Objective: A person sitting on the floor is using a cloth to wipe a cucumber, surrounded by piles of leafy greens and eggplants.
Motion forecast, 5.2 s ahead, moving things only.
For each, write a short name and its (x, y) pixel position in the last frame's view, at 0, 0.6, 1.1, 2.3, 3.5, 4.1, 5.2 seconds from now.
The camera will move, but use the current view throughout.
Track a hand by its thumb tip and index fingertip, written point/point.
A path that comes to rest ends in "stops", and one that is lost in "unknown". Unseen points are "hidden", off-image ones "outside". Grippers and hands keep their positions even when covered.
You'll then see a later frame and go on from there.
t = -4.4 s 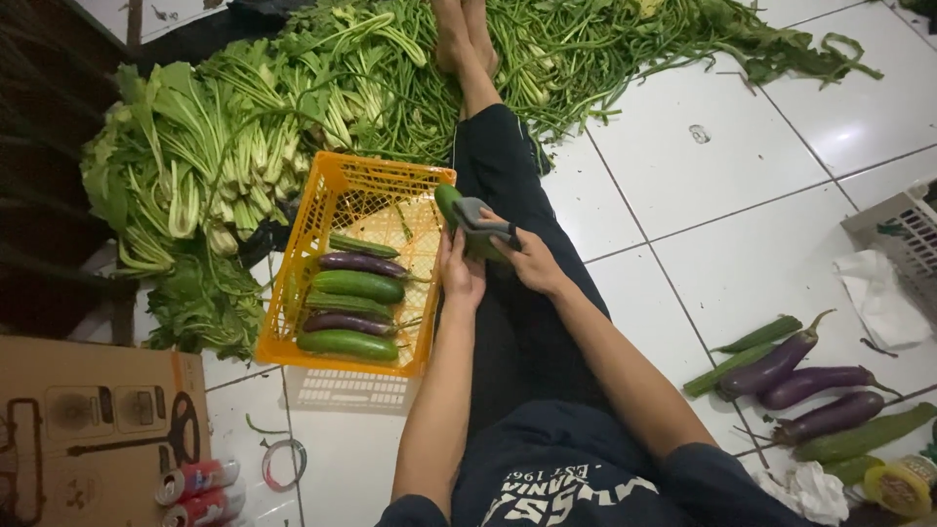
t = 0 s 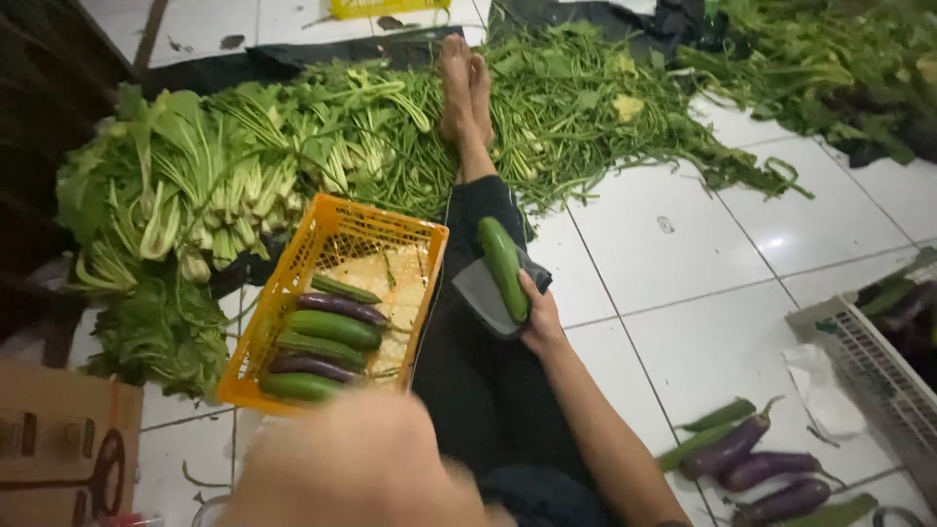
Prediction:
green cucumber: (504, 269) (476, 269) (458, 274) (458, 278) (466, 275) (478, 283) (477, 278)
gray cloth: (492, 293) (500, 282) (485, 288) (485, 289) (494, 281) (504, 277) (498, 274)
left hand: (357, 411)/(383, 412) (476, 290)/(471, 279) (460, 288)/(461, 276) (454, 293)/(462, 285) (478, 291)/(463, 276) (488, 300)/(477, 282) (477, 295)/(472, 276)
right hand: (520, 268)/(515, 270) (482, 298)/(497, 263) (478, 302)/(475, 274) (483, 303)/(474, 277) (489, 291)/(481, 286) (499, 295)/(493, 282) (502, 287)/(487, 293)

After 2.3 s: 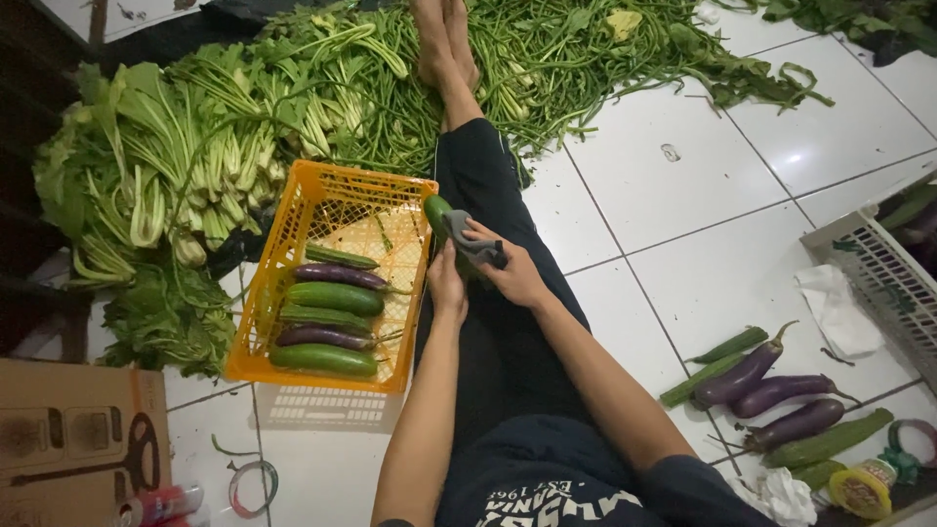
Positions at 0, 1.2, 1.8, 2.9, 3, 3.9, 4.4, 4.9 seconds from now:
green cucumber: (449, 231) (454, 229) (469, 235) (467, 230) (465, 229) (437, 225) (436, 228) (464, 234)
gray cloth: (474, 242) (482, 233) (495, 227) (488, 225) (486, 223) (469, 241) (469, 241) (487, 227)
left hand: (447, 248)/(455, 238) (470, 244)/(454, 229) (481, 253)/(469, 234) (470, 248)/(464, 229) (468, 245)/(461, 227) (445, 242)/(440, 226) (446, 242)/(436, 225) (470, 249)/(454, 226)
right hand: (474, 256)/(462, 230) (477, 244)/(468, 239) (491, 246)/(484, 233) (493, 238)/(478, 246) (491, 239)/(475, 237) (474, 252)/(465, 238) (470, 259)/(462, 232) (487, 244)/(477, 226)

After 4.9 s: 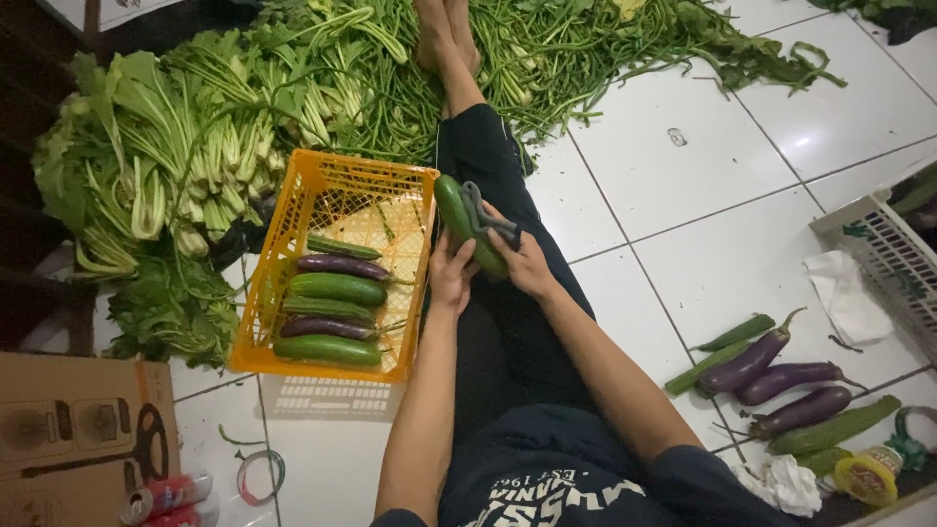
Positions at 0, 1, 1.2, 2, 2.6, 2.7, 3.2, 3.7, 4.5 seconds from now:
green cucumber: (466, 224) (437, 220) stops
gray cloth: (489, 217) (468, 231) stops
left hand: (472, 239)/(455, 216) (442, 234)/(435, 218) stops
right hand: (489, 234)/(478, 216) (466, 260)/(464, 212) (468, 258)/(467, 210) (469, 257)/(465, 217) (469, 253)/(465, 215) stops

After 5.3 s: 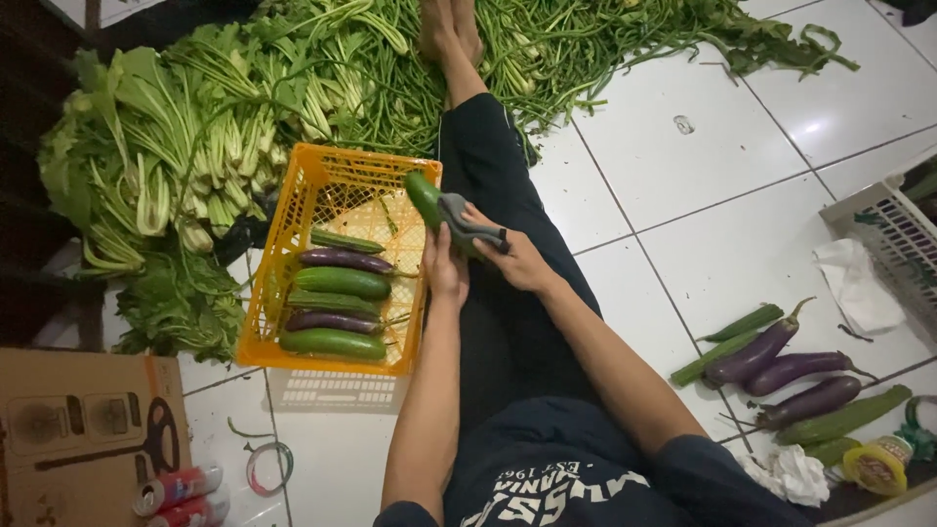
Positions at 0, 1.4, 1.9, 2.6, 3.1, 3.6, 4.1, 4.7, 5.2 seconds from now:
green cucumber: (438, 212) (463, 217) (465, 218) (464, 218) (465, 217) (462, 223) (461, 226) (460, 228) (444, 218)
gray cloth: (468, 224) (488, 209) (488, 209) (487, 209) (486, 209) (481, 216) (478, 219) (475, 221) (460, 234)
right hand: (473, 238)/(462, 213) (486, 227)/(475, 222) (488, 224)/(475, 220) (486, 225)/(474, 220) (484, 219)/(473, 214) (470, 226)/(468, 235) (469, 230)/(469, 229) (473, 225)/(465, 235) (461, 258)/(450, 228)

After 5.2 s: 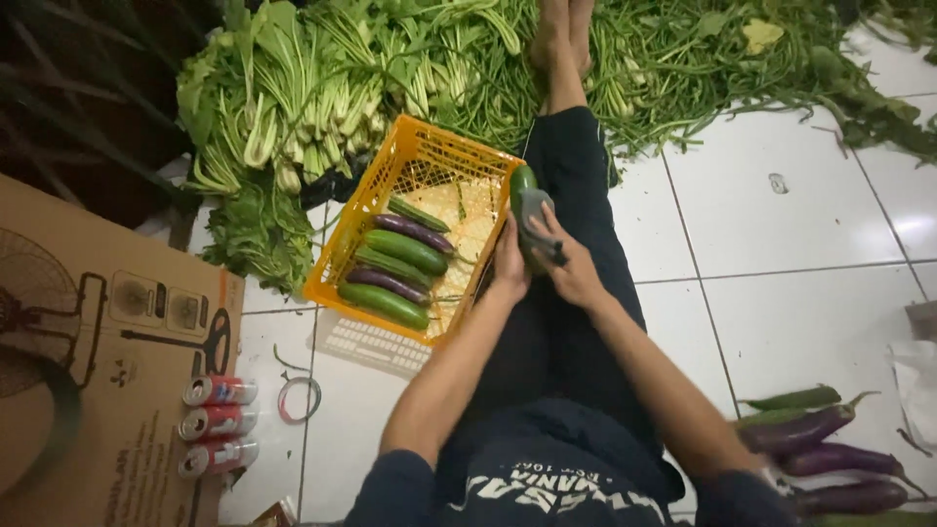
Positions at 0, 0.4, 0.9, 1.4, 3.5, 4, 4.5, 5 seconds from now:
green cucumber: (524, 209) (522, 224) (509, 240) (531, 225) (545, 236) (533, 220) (524, 239) (532, 229)
gray cloth: (539, 225) (526, 232) (509, 206) (540, 212) (552, 222) (540, 206) (528, 227) (537, 216)
left hand: (510, 212)/(516, 206) (510, 234)/(522, 225) (464, 232)/(506, 212) (508, 207)/(522, 196) (528, 201)/(541, 218) (519, 206)/(535, 195) (507, 227)/(524, 219) (516, 216)/(535, 208)
right hand: (534, 248)/(531, 218) (529, 264)/(520, 226) (519, 248)/(495, 214) (536, 235)/(528, 204) outside outside (562, 16)/outside (552, 2)/outside

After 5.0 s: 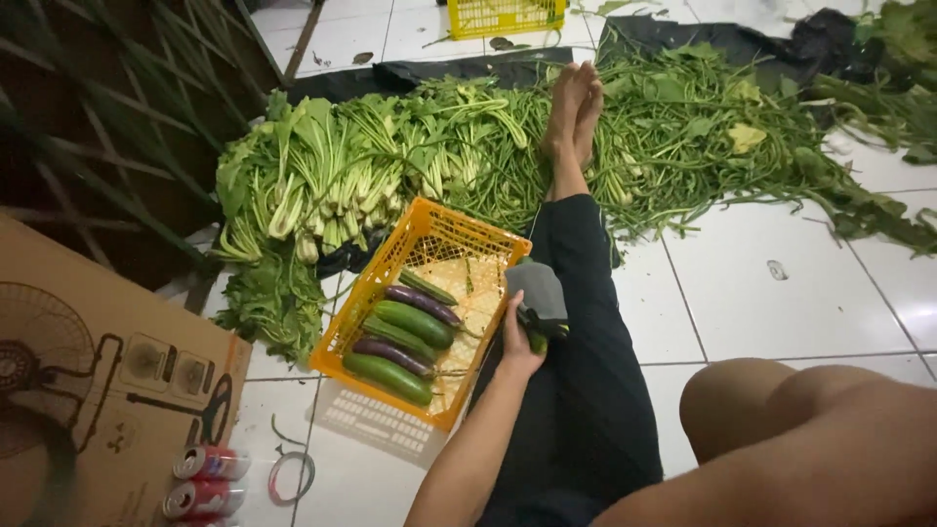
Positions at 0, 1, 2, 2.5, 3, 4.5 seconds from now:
gray cloth: (537, 296) (526, 302) (536, 290) (535, 290) (533, 291) (563, 282)
left hand: (518, 296)/(536, 288) (539, 316)/(514, 283) (508, 292)/(526, 283) (509, 289)/(531, 284) (505, 291)/(526, 286) (536, 297)/(532, 279)
right hand: (548, 117)/(589, 81) (522, 325)/(526, 278) (544, 328)/(532, 276) (549, 329)/(530, 277) (532, 315)/(526, 281) (554, 290)/(547, 285)

